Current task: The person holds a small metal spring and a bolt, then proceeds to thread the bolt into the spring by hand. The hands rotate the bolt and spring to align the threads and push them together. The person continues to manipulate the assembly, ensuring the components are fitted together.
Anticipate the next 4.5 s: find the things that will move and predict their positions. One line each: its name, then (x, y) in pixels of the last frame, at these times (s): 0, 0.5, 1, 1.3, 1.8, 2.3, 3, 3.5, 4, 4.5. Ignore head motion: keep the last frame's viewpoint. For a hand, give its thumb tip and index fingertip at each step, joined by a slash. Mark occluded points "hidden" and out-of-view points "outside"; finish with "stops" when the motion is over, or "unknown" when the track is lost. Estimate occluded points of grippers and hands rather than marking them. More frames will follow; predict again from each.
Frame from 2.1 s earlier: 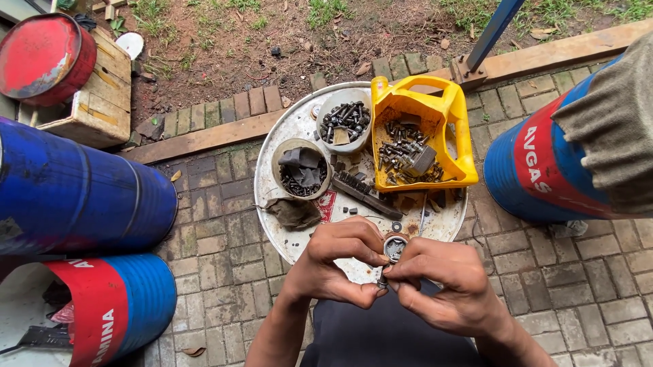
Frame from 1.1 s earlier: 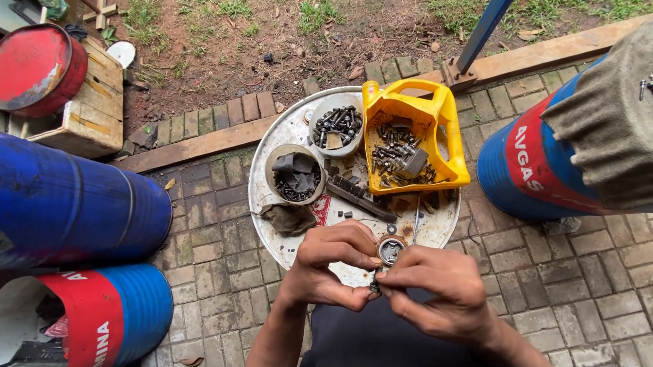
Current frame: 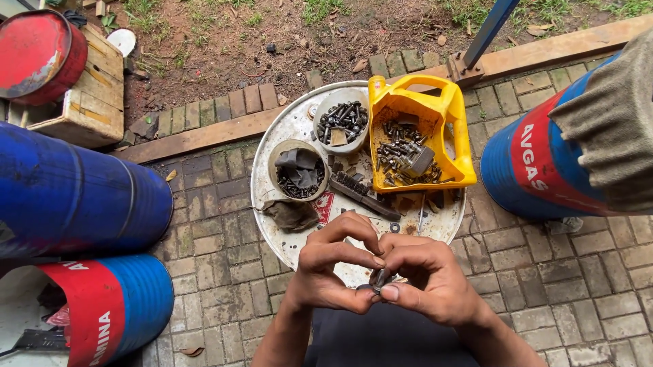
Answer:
left hand: (383, 288)/(379, 266) (387, 289)/(381, 264) (392, 292)/(380, 265) (392, 296)/(383, 267) (386, 298)/(380, 269) (383, 305)/(381, 272) (386, 301)/(384, 272) (382, 307)/(385, 273) (385, 297)/(383, 269) (394, 300)/(388, 276)
right hand: (383, 291)/(384, 288) (393, 283)/(386, 279) (390, 281)/(382, 273) (390, 286)/(383, 277) (390, 287)/(393, 280) (394, 293)/(394, 288) (398, 297)/(388, 290) (389, 306)/(385, 296) (404, 282)/(395, 276) (399, 286)/(398, 288)

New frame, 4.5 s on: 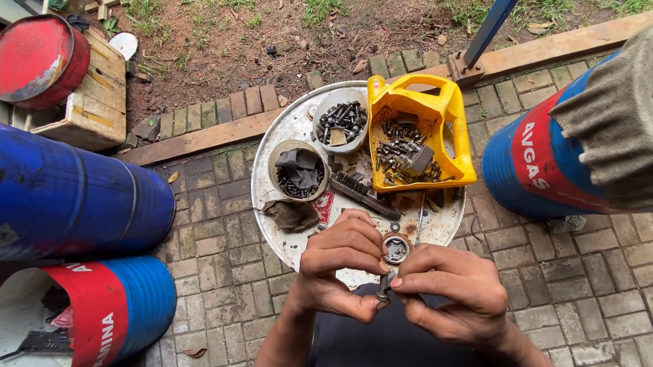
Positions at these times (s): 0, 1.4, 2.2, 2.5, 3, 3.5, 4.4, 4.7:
small metal bolt: (384, 286) (383, 277) (378, 274) (380, 274) (378, 272) (367, 268) (369, 275) (369, 273)
small gray metal spring: (391, 277) hidden hidden hidden hidden (383, 266) hidden hidden
left hand: (391, 297)/(386, 274) (391, 287)/(384, 264) (386, 285)/(377, 262) (390, 283)/(379, 262) (379, 269)/(374, 259) (376, 276)/(363, 259) (374, 283)/(365, 264) (376, 282)/(366, 261)
right hand: (396, 284)/(395, 286) (397, 285)/(385, 278) (393, 281)/(386, 271) (394, 280)/(387, 271) (389, 276)/(382, 267) (395, 273)/(387, 264) (386, 282)/(383, 273) (385, 279)/(376, 277)

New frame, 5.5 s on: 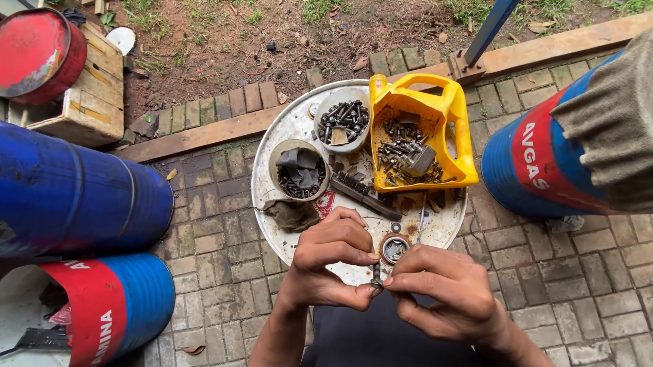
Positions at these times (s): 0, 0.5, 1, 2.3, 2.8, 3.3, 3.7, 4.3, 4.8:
small metal bolt: (377, 275) (379, 277) (380, 275) (374, 279) (367, 283) (373, 284) (370, 291) (374, 294) (381, 295)
left hand: (383, 289)/(373, 264) (385, 287)/(375, 267) (385, 277)/(376, 264) (380, 284)/(371, 267) (371, 287)/(364, 270) (373, 289)/(366, 273) (377, 300)/(365, 280) (381, 301)/(371, 282) (386, 307)/(376, 287)
right hand: (389, 285)/(389, 284) (393, 286)/(385, 280) (394, 283)/(382, 274) (383, 282)/(383, 276) (378, 285)/(375, 280) (386, 292)/(380, 288) (393, 291)/(380, 288) (390, 297)/(391, 292) (388, 300)/(382, 296)

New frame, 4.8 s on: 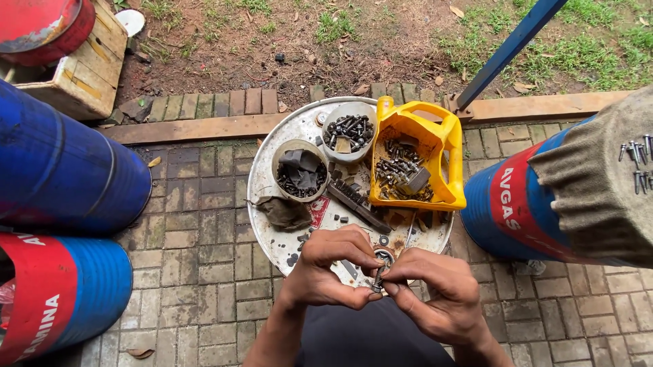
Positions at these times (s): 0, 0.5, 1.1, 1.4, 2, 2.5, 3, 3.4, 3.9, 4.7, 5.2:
small gray metal spring: (382, 273) (379, 271) hidden hidden hidden (389, 280) (380, 283) (383, 288) (394, 291) (390, 274) hidden
left hand: (382, 292)/(376, 270) (381, 289)/(371, 268) (382, 293)/(373, 271) (384, 296)/(374, 275) (389, 300)/(378, 279) (380, 292)/(378, 267) (381, 285)/(373, 264) (382, 290)/(374, 267) (381, 288)/(377, 266) (386, 283)/(384, 260) (383, 282)/(381, 261)
right hand: (387, 282)/(382, 278) (383, 281)/(379, 276) (387, 281)/(382, 279) (387, 287)/(385, 284) (393, 291)/(385, 287) (401, 282)/(402, 278) (386, 289)/(384, 279) (389, 288)/(386, 284) (397, 297)/(400, 287) (391, 283)/(389, 272) (390, 277)/(386, 268)

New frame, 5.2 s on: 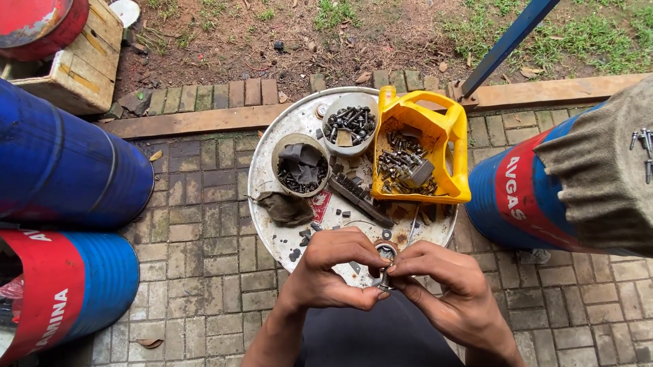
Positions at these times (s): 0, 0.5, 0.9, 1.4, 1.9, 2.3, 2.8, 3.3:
left hand: (388, 287)/(385, 265) (386, 283)/(383, 261) (387, 279)/(384, 261) (385, 277)/(381, 260) (384, 272)/(382, 261) (384, 274)/(384, 263) (379, 272)/(379, 259) (382, 278)/(380, 264)

